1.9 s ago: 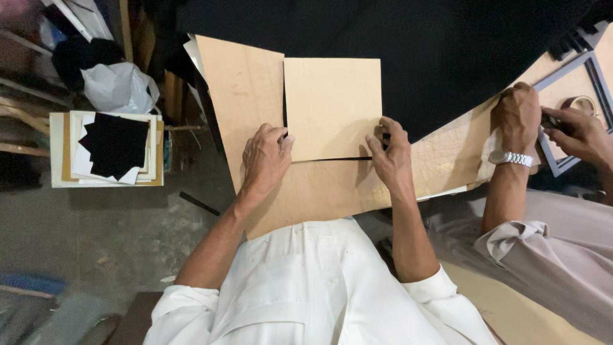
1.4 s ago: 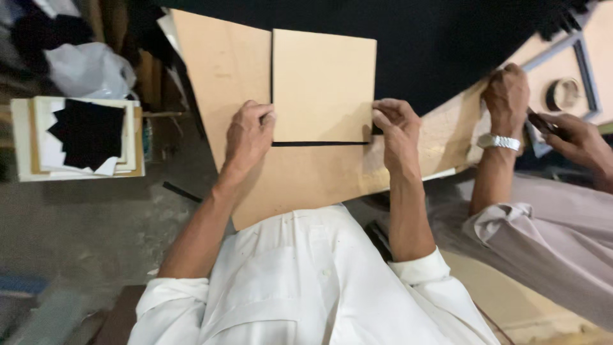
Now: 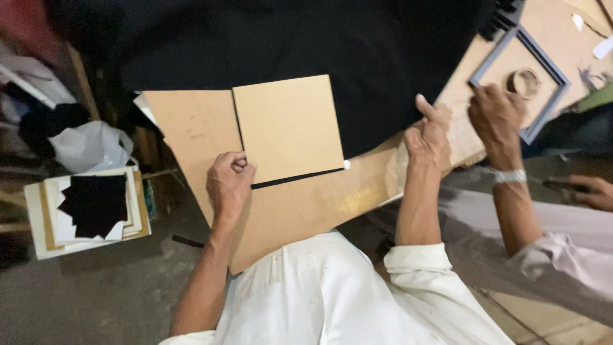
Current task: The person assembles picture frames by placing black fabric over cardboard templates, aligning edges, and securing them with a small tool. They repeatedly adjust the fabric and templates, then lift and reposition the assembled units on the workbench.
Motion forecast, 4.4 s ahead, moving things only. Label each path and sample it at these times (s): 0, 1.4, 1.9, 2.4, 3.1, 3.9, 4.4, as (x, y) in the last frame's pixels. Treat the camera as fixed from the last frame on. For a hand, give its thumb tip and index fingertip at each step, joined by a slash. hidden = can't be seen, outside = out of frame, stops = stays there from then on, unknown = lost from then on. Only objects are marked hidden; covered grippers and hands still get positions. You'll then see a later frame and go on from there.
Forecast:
tan square cardboard template: (288, 128) (288, 128) (288, 128) (288, 128) (288, 128) (282, 116) (280, 117)
large black fabric sheet: (311, 43) (315, 29) (291, 18) (286, 17) (287, 27) stops
right hand: (417, 99)/(425, 91) (420, 107)/(440, 113) (413, 115)/(422, 116) (414, 114)/(424, 113) (334, 121)/(344, 102) (327, 120)/(338, 98) (326, 122)/(337, 98)

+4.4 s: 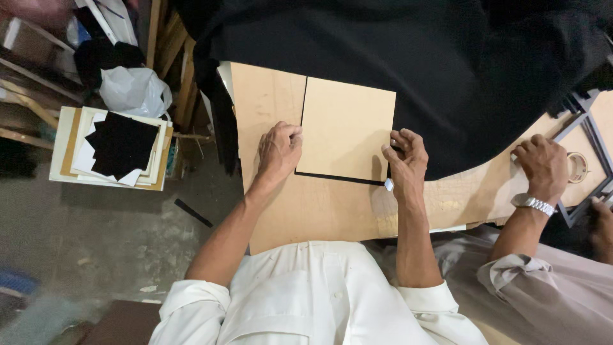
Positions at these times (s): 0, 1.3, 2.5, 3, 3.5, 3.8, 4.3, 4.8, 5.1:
left hand: (298, 135)/(299, 132) (296, 137)/(295, 131) (358, 190)/(365, 155) (365, 198)/(373, 181) (369, 187)/(383, 174) (371, 183)/(390, 171) (373, 190)/(384, 175) stops
right hand: (385, 147)/(401, 129) (397, 195)/(400, 187) (396, 190)/(399, 185) (395, 195)/(399, 192) (391, 192)/(396, 186) (394, 195)/(397, 188) (396, 200)/(401, 195) (394, 197)/(400, 194) (393, 195)/(401, 194)

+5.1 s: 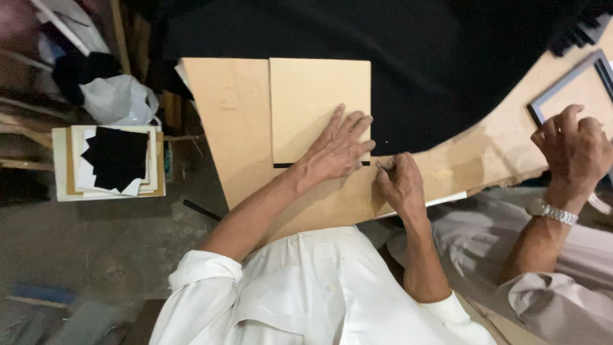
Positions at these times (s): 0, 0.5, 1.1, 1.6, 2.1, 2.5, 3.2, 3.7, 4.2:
small silver cutting blade: (385, 166) (411, 161) (399, 123) (284, 43) (274, 50) (274, 50) (316, 54) (377, 56) (383, 62)
left hand: (357, 167)/(370, 146) (365, 168)/(379, 131) (349, 131)/(323, 71) (353, 129)/(312, 71) (352, 126)/(304, 72) (354, 125)/(303, 71) (357, 128)/(306, 76) (361, 131)/(307, 80) (355, 150)/(358, 81)
right hand: (382, 169)/(390, 167) (408, 166)/(414, 158) (398, 128)/(401, 121) (293, 43)/(289, 39) (283, 49)/(277, 42) (285, 51)/(283, 49) (329, 53)/(329, 53) (387, 52)/(392, 54) (383, 68)/(382, 64)

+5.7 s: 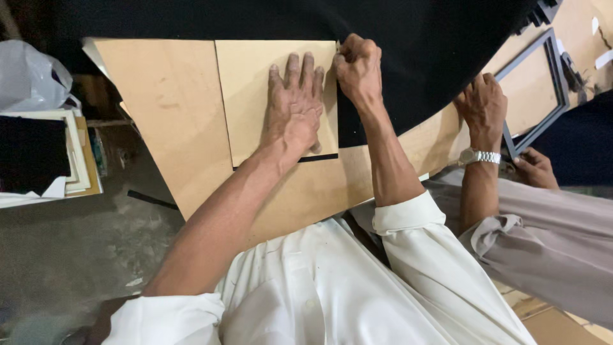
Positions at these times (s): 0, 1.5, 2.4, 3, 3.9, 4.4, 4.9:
tan square cardboard template: (282, 100) (282, 100) (282, 100) (294, 97) (348, 144) (340, 124) (335, 151)
large black fabric sheet: (383, 24) outside (367, 58) stops
small silver cutting blade: (338, 46) (350, 159) stops
square black fabric piece: hidden (299, 163) (299, 163) (299, 163) (347, 80) outside hidden
left hand: (322, 155)/(316, 63) (312, 153)/(310, 72) (254, 153)/(236, 131) (247, 150)/(229, 130) (346, 59)/(306, 76) outside outside
right hand: (342, 55)/(341, 55) (528, 11)/(538, 15) (341, 153)/(358, 131) (357, 132)/(359, 116) (388, 169)/(391, 157) (461, 94)/(460, 92) (422, 129)/(425, 122)

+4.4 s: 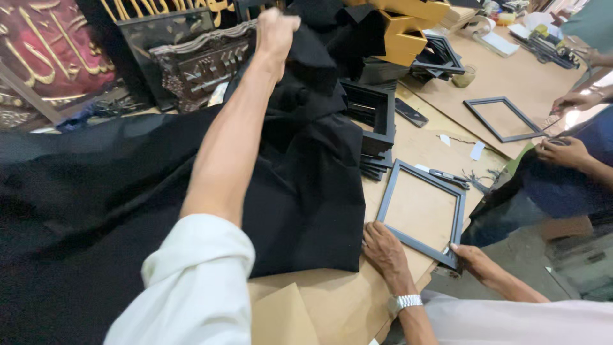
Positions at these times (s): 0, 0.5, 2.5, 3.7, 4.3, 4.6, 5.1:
tan square cardboard template: (280, 321) outside outside stops
large black fabric sheet: (263, 182) (263, 182) (171, 223) (172, 228) (188, 225) (179, 245) (192, 219)
left hand: (305, 8)/(287, 17) (209, 172)/(210, 151) unknown
right hand: (370, 244)/(369, 242) (340, 302)/(339, 293) (262, 236)/(266, 236) (299, 238)/(312, 231) (312, 215)/(298, 218) (313, 233)/(315, 235) (304, 259)/(269, 246)

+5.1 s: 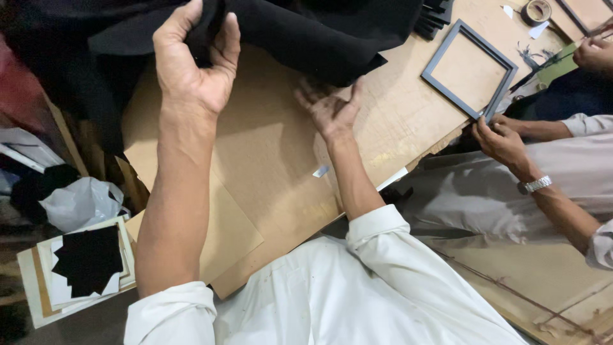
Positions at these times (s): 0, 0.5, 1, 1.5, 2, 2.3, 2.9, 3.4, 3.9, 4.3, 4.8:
tan square cardboard template: (216, 235) (216, 235) (216, 235) (216, 235) (216, 235) (216, 235) (94, 307) (287, 138) (320, 137) (321, 138) (303, 122)
large black fabric sheet: (273, 24) (281, 42) (290, 54) (298, 88) (298, 99) (286, 97) (286, 97) (286, 97) (276, 52) (269, 46) (252, 37)
left hand: (193, 2)/(196, 6) (211, 38)/(199, 37) (168, 69)/(167, 53) (194, 149)/(174, 118) (206, 186)/(188, 155) (123, 201)/(80, 202) (45, 311)/(52, 303) (108, 110)/(110, 107) (128, 110)/(124, 97) (97, 110)/(101, 108) (196, 172)/(175, 178)
right hand: (367, 78)/(327, 78) (431, 76)/(403, 67) (450, 78)/(453, 72) (439, 134)/(442, 130) (437, 162)/(448, 164) (407, 171)/(428, 157) (241, 240)/(230, 218) (324, 156)/(324, 142) (349, 153)/(349, 143) (348, 152)/(347, 142) (333, 137)/(335, 123)

